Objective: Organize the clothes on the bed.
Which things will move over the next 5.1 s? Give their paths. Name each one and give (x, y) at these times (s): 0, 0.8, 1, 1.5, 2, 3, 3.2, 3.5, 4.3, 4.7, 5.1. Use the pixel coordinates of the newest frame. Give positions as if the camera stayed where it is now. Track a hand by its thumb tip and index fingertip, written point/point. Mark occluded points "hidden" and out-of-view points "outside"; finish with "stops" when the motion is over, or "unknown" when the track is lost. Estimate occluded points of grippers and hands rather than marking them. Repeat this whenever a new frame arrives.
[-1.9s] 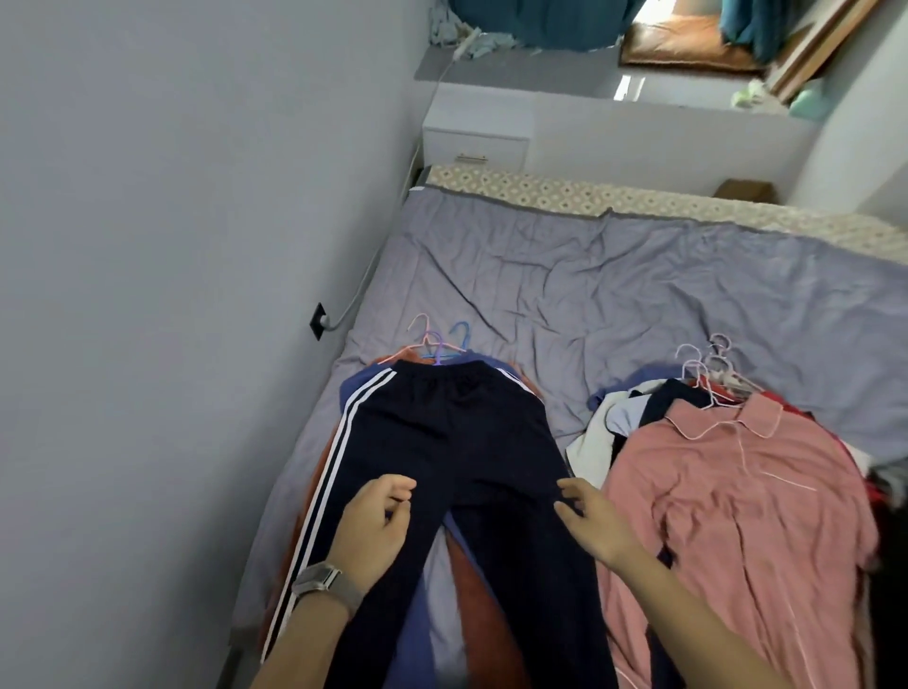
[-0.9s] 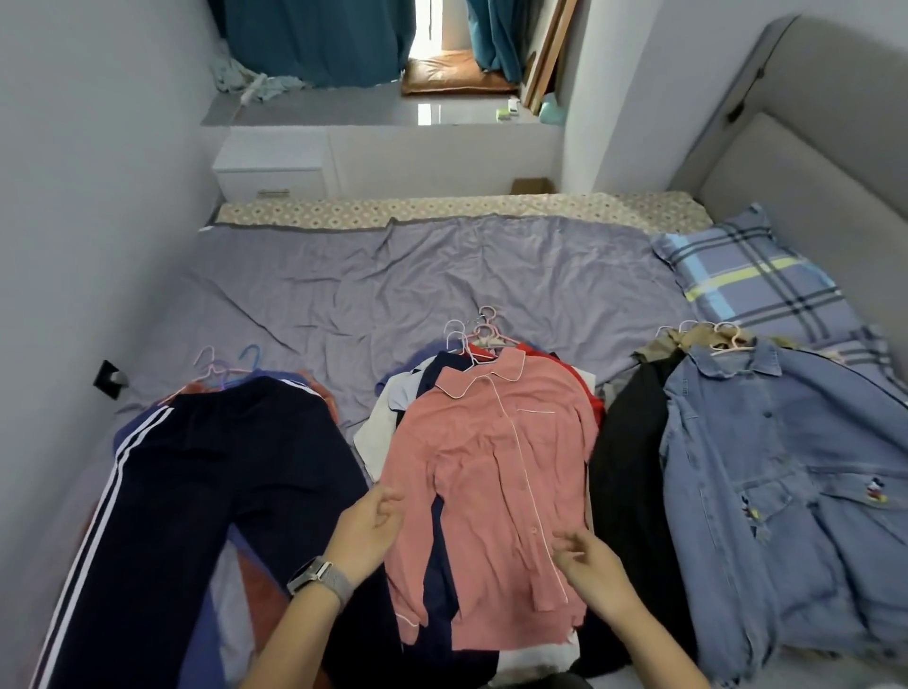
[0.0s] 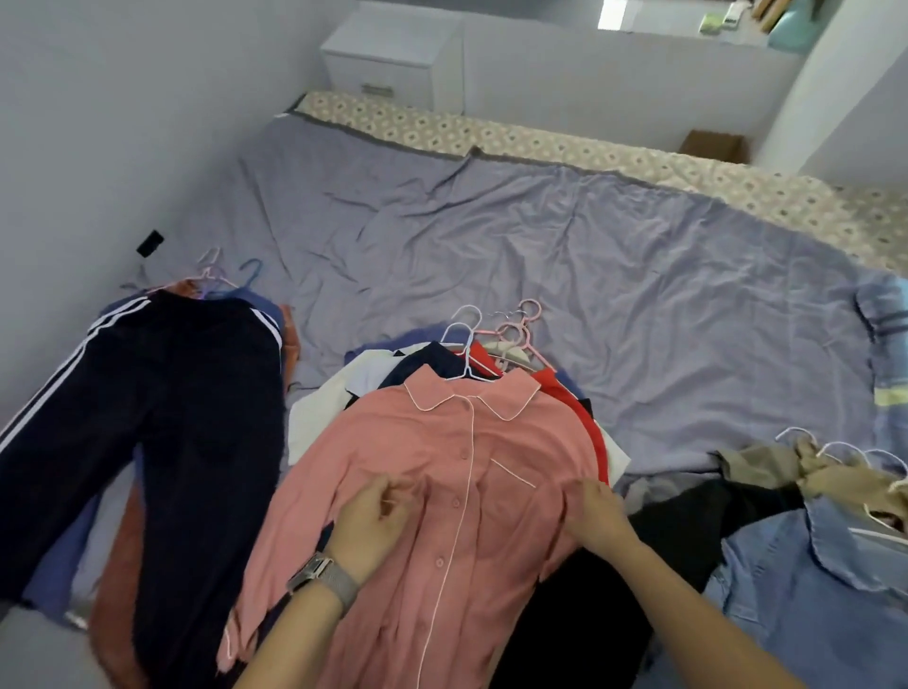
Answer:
pink pajama shirt on a hanger: (440, 526) (430, 544) (421, 581) (359, 659) outside outside outside outside outside outside outside
left hand: (412, 497)/(417, 489) (387, 518)/(395, 508) (368, 514)/(373, 488) (236, 592)/(277, 575) outside unknown
right hand: (567, 498)/(570, 494) (519, 440)/(529, 449) (489, 500)/(517, 524) outside outside unknown

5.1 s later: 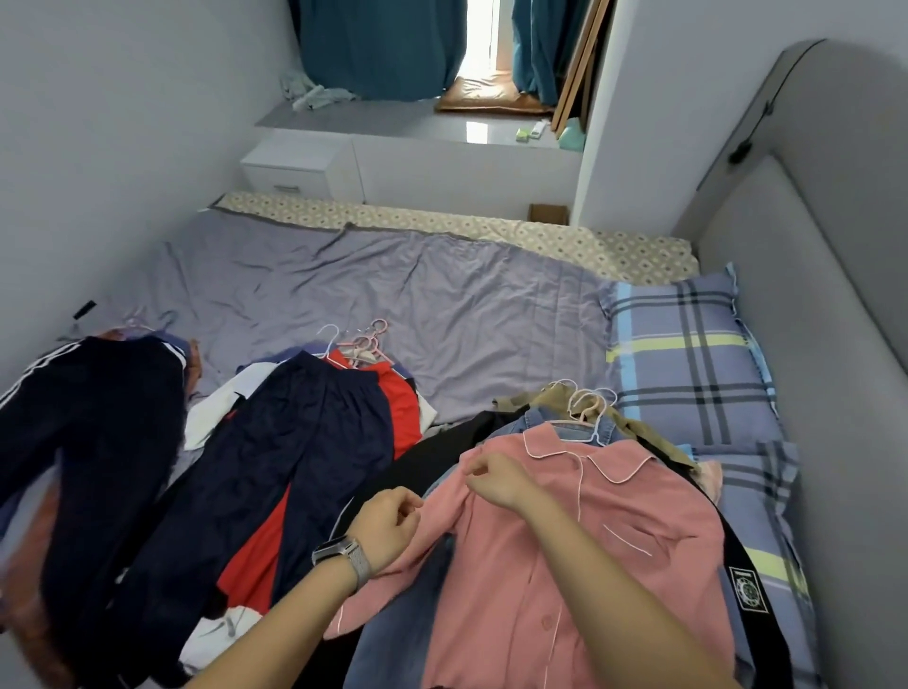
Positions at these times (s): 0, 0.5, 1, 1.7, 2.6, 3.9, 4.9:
navy velvet pants on a hanger: (291, 469) (291, 469) (291, 469) (320, 453) (273, 481) outside outside
left hand: (413, 512)/(423, 507) (263, 453)/(270, 449) (281, 421)/(287, 407) (291, 378)/(286, 376) (182, 452)/(169, 455) outside outside
right hand: (473, 481)/(461, 488) (374, 459)/(359, 446) (355, 457)/(349, 436) (362, 470)/(347, 436) (328, 459)/(334, 398) outside outside

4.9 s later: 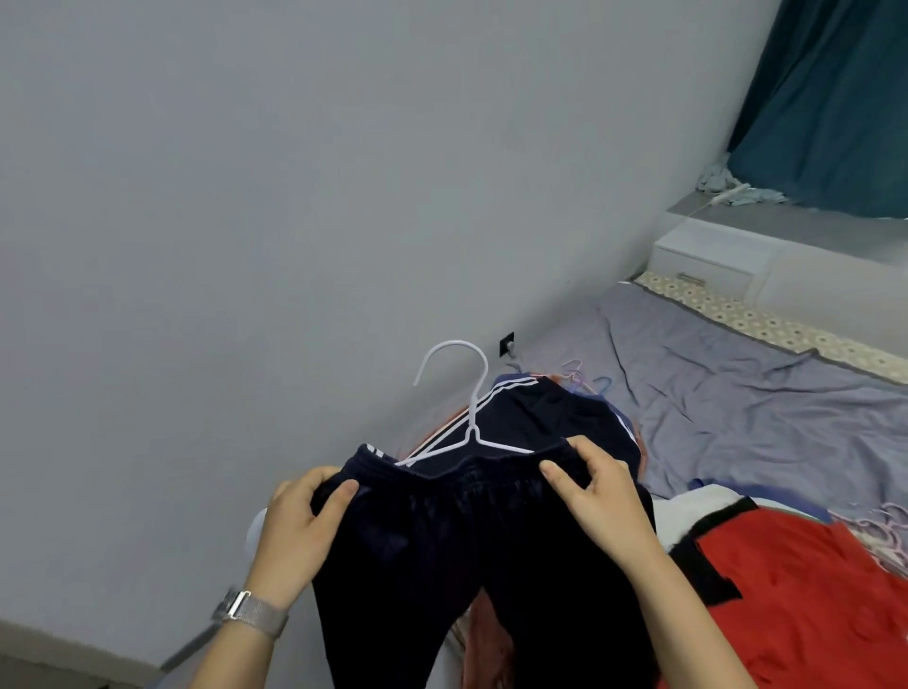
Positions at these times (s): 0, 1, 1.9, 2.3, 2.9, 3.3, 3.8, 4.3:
navy velvet pants on a hanger: (475, 561) (538, 436) (547, 471) stops
red polo shirt on a hanger: (802, 597) (802, 597) (802, 597) (802, 597) (829, 667) (820, 652) (902, 669) outside
left hand: (350, 480)/(358, 482) (526, 309)/(517, 320) (644, 462)/(651, 462) (839, 580)/(854, 575) (833, 593)/(840, 581) (804, 613)/(828, 596) (888, 566)/(869, 537) (810, 612)/(802, 603)
right hand: (541, 462)/(545, 455) (626, 435)/(621, 411) (751, 587)/(759, 570) outside outside outside outside outside

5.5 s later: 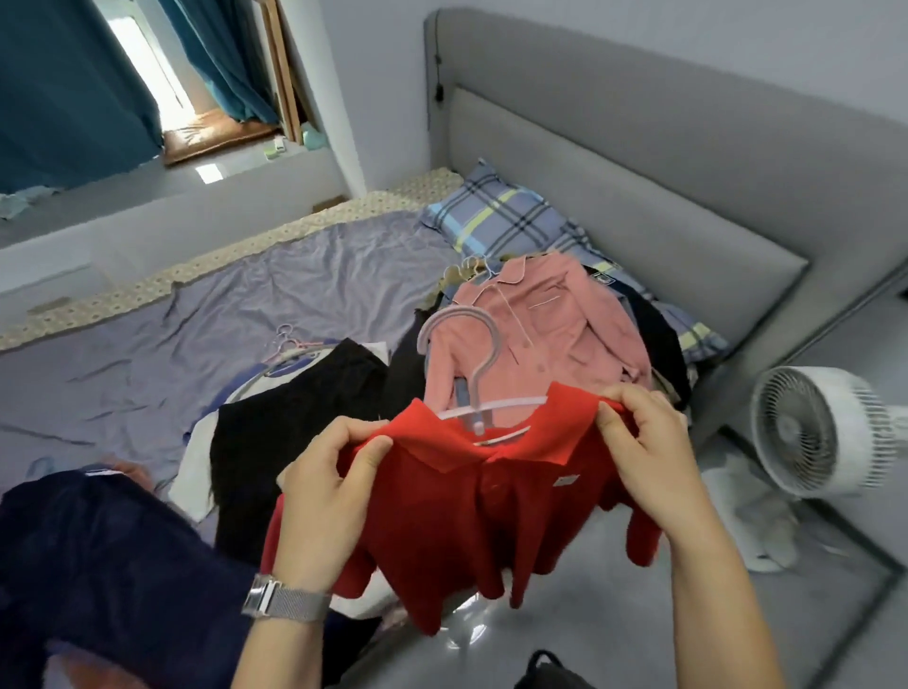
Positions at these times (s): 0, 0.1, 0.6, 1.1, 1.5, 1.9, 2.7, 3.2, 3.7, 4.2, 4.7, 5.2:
red polo shirt on a hanger: (482, 497) (531, 477) (587, 391) (568, 294) (530, 332) (518, 339) (510, 331) stops
black shorts with yellow print on a hanger: (291, 433) (291, 433) (291, 433) (291, 433) (291, 433) (291, 433) (291, 433) (291, 433) (291, 433) (306, 424) (278, 390) (275, 402)
left hand: (387, 433)/(392, 431) (459, 405)/(460, 413) (530, 285)/(527, 295) (504, 189)/(509, 187) (446, 228)/(440, 220) (447, 232)/(444, 221) (410, 320)/(412, 309) (250, 396)/(258, 392) (244, 408)/(239, 408) (254, 409)/(241, 411) (217, 399)/(216, 414) (197, 426)/(204, 445)
right hand: (598, 400)/(583, 404) (666, 383)/(648, 385) (710, 275)/(697, 284) (655, 142)/(645, 152) (542, 218)/(546, 226) (536, 241)/(524, 231) (463, 302)/(469, 313) (348, 342)/(344, 340) (354, 349)/(355, 346) (352, 372)/(351, 371) (376, 383)/(367, 377) (342, 343)/(339, 327)

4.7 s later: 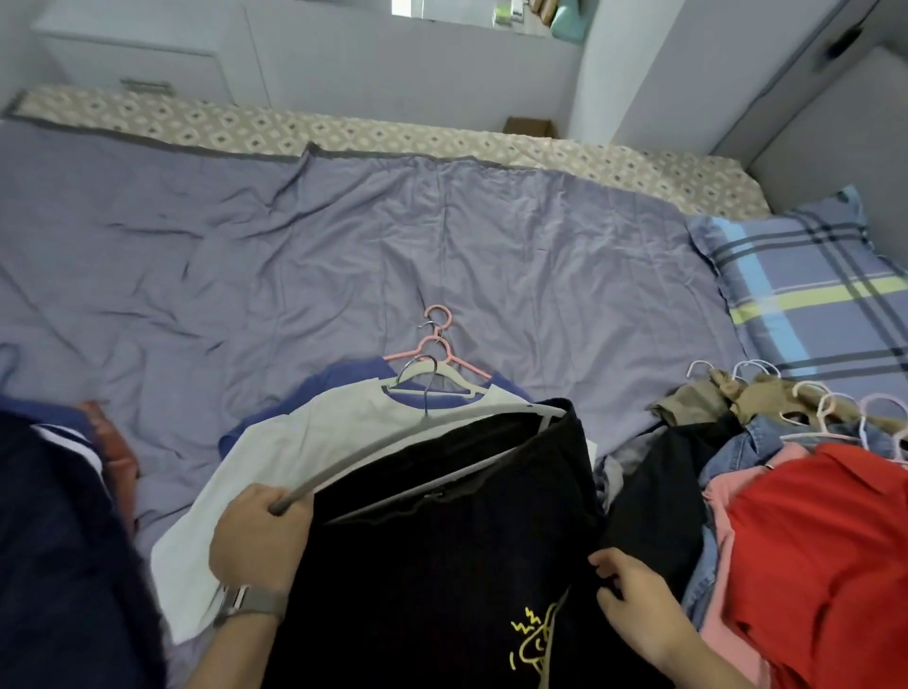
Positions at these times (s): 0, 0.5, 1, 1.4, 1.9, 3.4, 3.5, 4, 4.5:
black shorts with yellow print on a hanger: (440, 568) outside hidden hidden hidden outside outside outside outside
left hand: (304, 488)/(291, 527) outside unknown
right hand: (603, 595)/(583, 561) outside/(731, 619) unknown

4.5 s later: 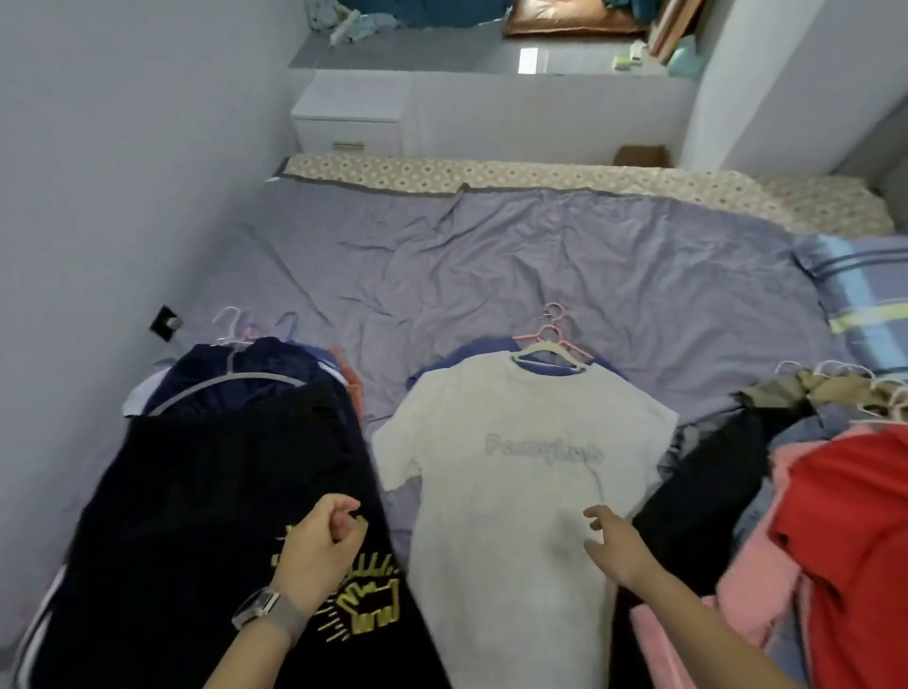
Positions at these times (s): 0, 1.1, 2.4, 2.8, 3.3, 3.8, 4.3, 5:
white T-shirt on a hanger: (525, 490) (527, 475) (573, 493) (588, 556) outside outside hidden outside
left hand: (362, 527)/(362, 512) (530, 451)/(534, 443) (528, 437)/(513, 411) (494, 479)/(483, 470) outside unknown
right hand: (588, 545)/(585, 517) (619, 397)/(620, 377) (682, 467)/(695, 497) (748, 525)/(794, 562) outside unknown

